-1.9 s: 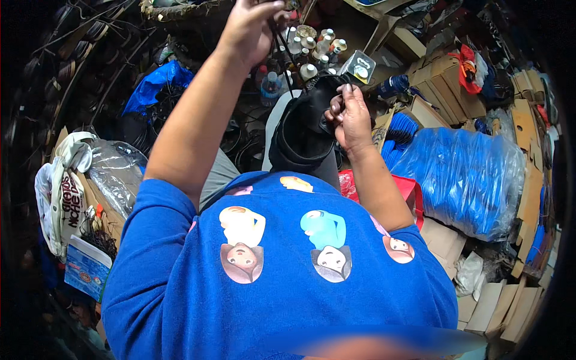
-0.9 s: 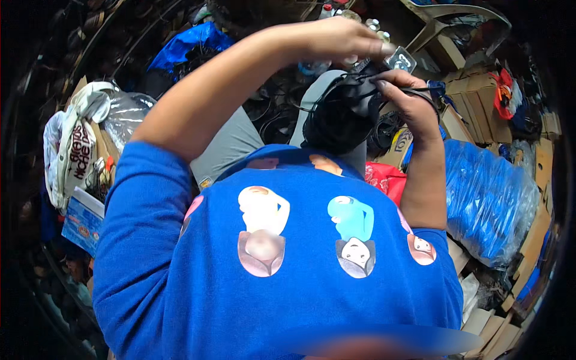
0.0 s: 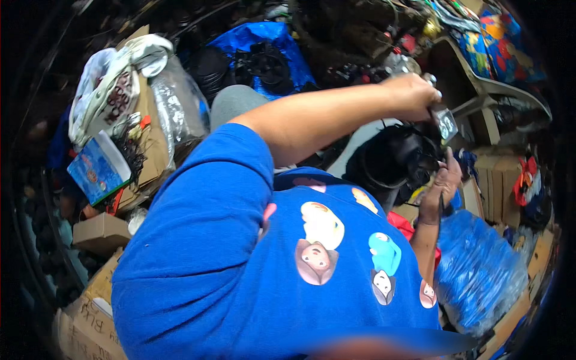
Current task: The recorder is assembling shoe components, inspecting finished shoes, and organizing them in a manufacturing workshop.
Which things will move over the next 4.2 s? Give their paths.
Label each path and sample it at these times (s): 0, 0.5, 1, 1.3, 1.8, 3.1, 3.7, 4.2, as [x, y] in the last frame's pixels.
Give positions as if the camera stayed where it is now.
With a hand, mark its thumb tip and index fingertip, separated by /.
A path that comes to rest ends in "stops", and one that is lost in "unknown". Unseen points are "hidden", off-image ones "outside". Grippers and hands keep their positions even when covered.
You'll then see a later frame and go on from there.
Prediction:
bundle of black shoe uppers: [393, 158] [383, 151] [396, 157] [395, 156] [389, 170] [394, 171] [394, 160] [394, 159]
left hand: [424, 115]/[429, 103] [364, 98]/[368, 89] [398, 135]/[393, 126] [396, 137]/[390, 125] [408, 155]/[407, 145] [422, 157]/[436, 149] [424, 130]/[420, 135] [420, 139]/[417, 139]
right hand: [443, 168]/[446, 150] [421, 187]/[406, 197] [414, 179]/[422, 170] [434, 192]/[428, 195] [409, 148]/[406, 134] [439, 145]/[445, 153] [427, 158]/[430, 148] [417, 153]/[426, 147]

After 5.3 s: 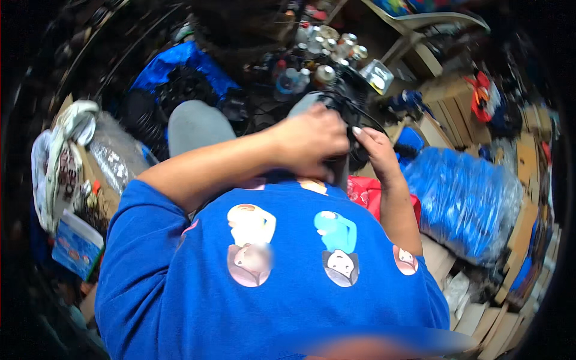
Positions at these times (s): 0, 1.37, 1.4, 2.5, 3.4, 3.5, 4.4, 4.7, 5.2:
bundle of black shoe uppers: [337, 112] [163, 100] [163, 99] [174, 117] [148, 109] stops
stack of black shoe uppers: hidden hidden hidden [263, 147] [263, 147] [263, 147] [261, 150] [242, 158] [225, 147]
black leather shoe upper: hidden [329, 119] [329, 119] [329, 119] [329, 119] [329, 119] [329, 119] [330, 117] [340, 107]
left hand: [326, 171]/[342, 146] [175, 116]/[175, 110] [175, 116]/[174, 111] [184, 133]/[174, 121] [179, 80]/[175, 78] [219, 91]/[219, 82] [257, 179]/[260, 167] [251, 166]/[258, 155] [240, 171]/[243, 166]
right hand: [356, 130]/[355, 144] [381, 128]/[387, 136] [381, 128]/[387, 136] [394, 145]/[399, 154] [378, 136]/[383, 138] [373, 135]/[379, 132] [393, 112]/[389, 113] [319, 125]/[339, 130] [327, 125]/[335, 122]

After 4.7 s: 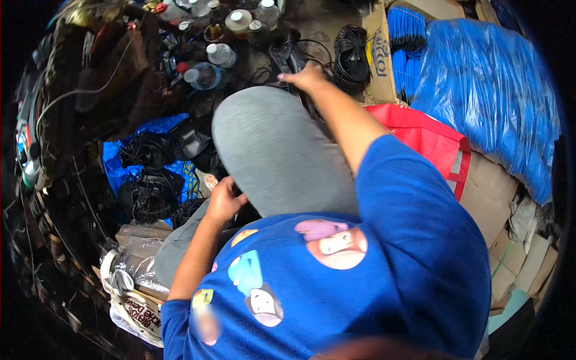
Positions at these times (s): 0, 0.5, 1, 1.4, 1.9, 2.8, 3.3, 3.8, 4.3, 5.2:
stack of black shoe uppers: [236, 189] [216, 187] [196, 189] [194, 197] [198, 186] [180, 180] [161, 185] [144, 196] [153, 207] [281, 86]
black leather shoe upper: [288, 58] [287, 47] hidden hidden hidden [264, 227] [283, 193] [232, 170] [347, 38] [352, 102]
left hand: [248, 195]/[246, 177] [245, 199]/[244, 190] [155, 210]/[164, 210] [154, 226]/[157, 213] [156, 212]/[159, 201] [132, 232]/[136, 225] [135, 241]/[131, 236] [130, 232]/[128, 213] [150, 247]/[133, 222] [329, 195]/[340, 169]
right hand: [283, 77]/[312, 60] [290, 80]/[297, 65] [363, 74]/[361, 57] [368, 61]/[368, 52] [372, 61]/[370, 48] [321, 221]/[286, 202] [362, 205]/[371, 191] [268, 196]/[258, 163] [339, 49]/[339, 46] [372, 129]/[352, 77]

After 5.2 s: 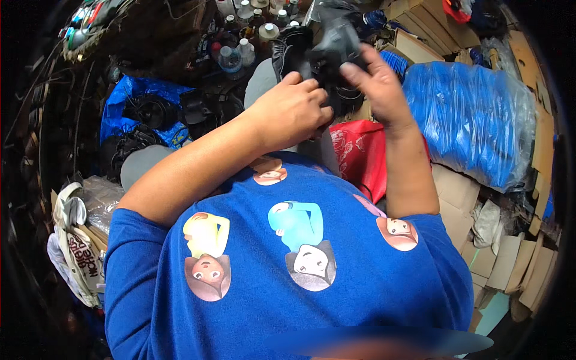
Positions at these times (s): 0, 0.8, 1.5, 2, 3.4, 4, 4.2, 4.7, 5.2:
stack of black shoe uppers: [293, 63] [307, 83] [276, 78] [262, 82] [283, 87] [284, 95] [285, 94] [285, 107] [282, 98]
black leather shoe upper: [337, 47] [315, 55] [279, 55] [264, 56] hidden hidden hidden hidden hidden
left hand: [309, 135]/[321, 115] [302, 115]/[289, 75] [303, 137]/[288, 116] [279, 87]/[274, 100] [308, 150]/[297, 130] [242, 63]/[266, 69] [230, 28]/[253, 31] [351, 51]/[353, 38] [286, 10]/[281, 41]
right hand: [345, 66]/[339, 47] [313, 135]/[313, 113] [303, 75]/[298, 61] [300, 68]/[298, 72] [341, 39]/[337, 37] [328, 33]/[308, 33] [328, 33]/[310, 30] [281, 47]/[276, 34] [296, 54]/[288, 42]

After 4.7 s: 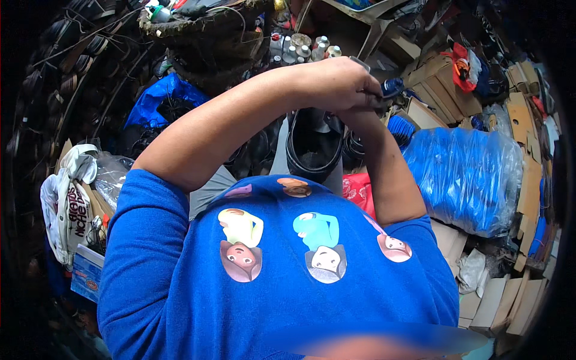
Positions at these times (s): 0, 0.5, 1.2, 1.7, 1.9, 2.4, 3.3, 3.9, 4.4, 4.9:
stack of black shoe uppers: [316, 137] [312, 131] [317, 124] [309, 125] [305, 121] [310, 126] [322, 129] stops
left hand: [370, 102]/[373, 94] [331, 65]/[320, 88] [259, 31]/[270, 33] [258, 107]/[250, 96] [294, 92]/[294, 90] [298, 93]/[296, 91] [336, 85]/[348, 76] [335, 106]/[339, 83] [342, 106]/[346, 90] [339, 102]/[351, 91]
right hand: [321, 92]/[320, 81] [330, 100]/[327, 89] [386, 101]/[378, 117] [359, 146]/[355, 152] [352, 125]/[351, 119] [350, 124]/[353, 127] [341, 90]/[328, 98] [345, 87]/[345, 85] [348, 94]/[354, 93] [350, 109]/[359, 98]

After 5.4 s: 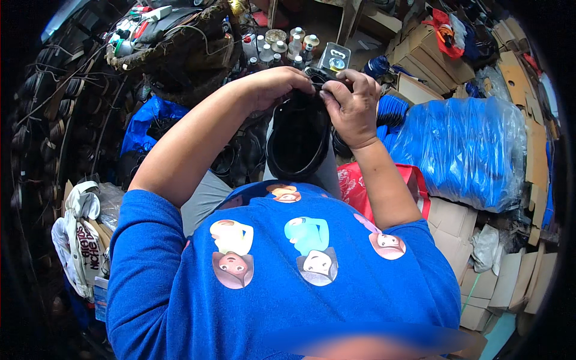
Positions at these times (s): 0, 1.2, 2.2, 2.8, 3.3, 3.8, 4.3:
stack of black shoe uppers: [300, 130] [301, 128] [362, 101] [319, 122] [341, 119] stops
left hand: [311, 91]/[317, 93] [292, 81]/[299, 75] [273, 123]/[267, 103] [222, 160]/[220, 146] [191, 161]/[184, 154] [200, 151]/[189, 149] [205, 143]/[196, 141]
right hand: [326, 97]/[327, 87] [323, 122]/[329, 117] [369, 105]/[373, 99] [332, 123]/[343, 124] [394, 130]/[391, 123] [394, 218]/[391, 227] [389, 250]/[387, 232]

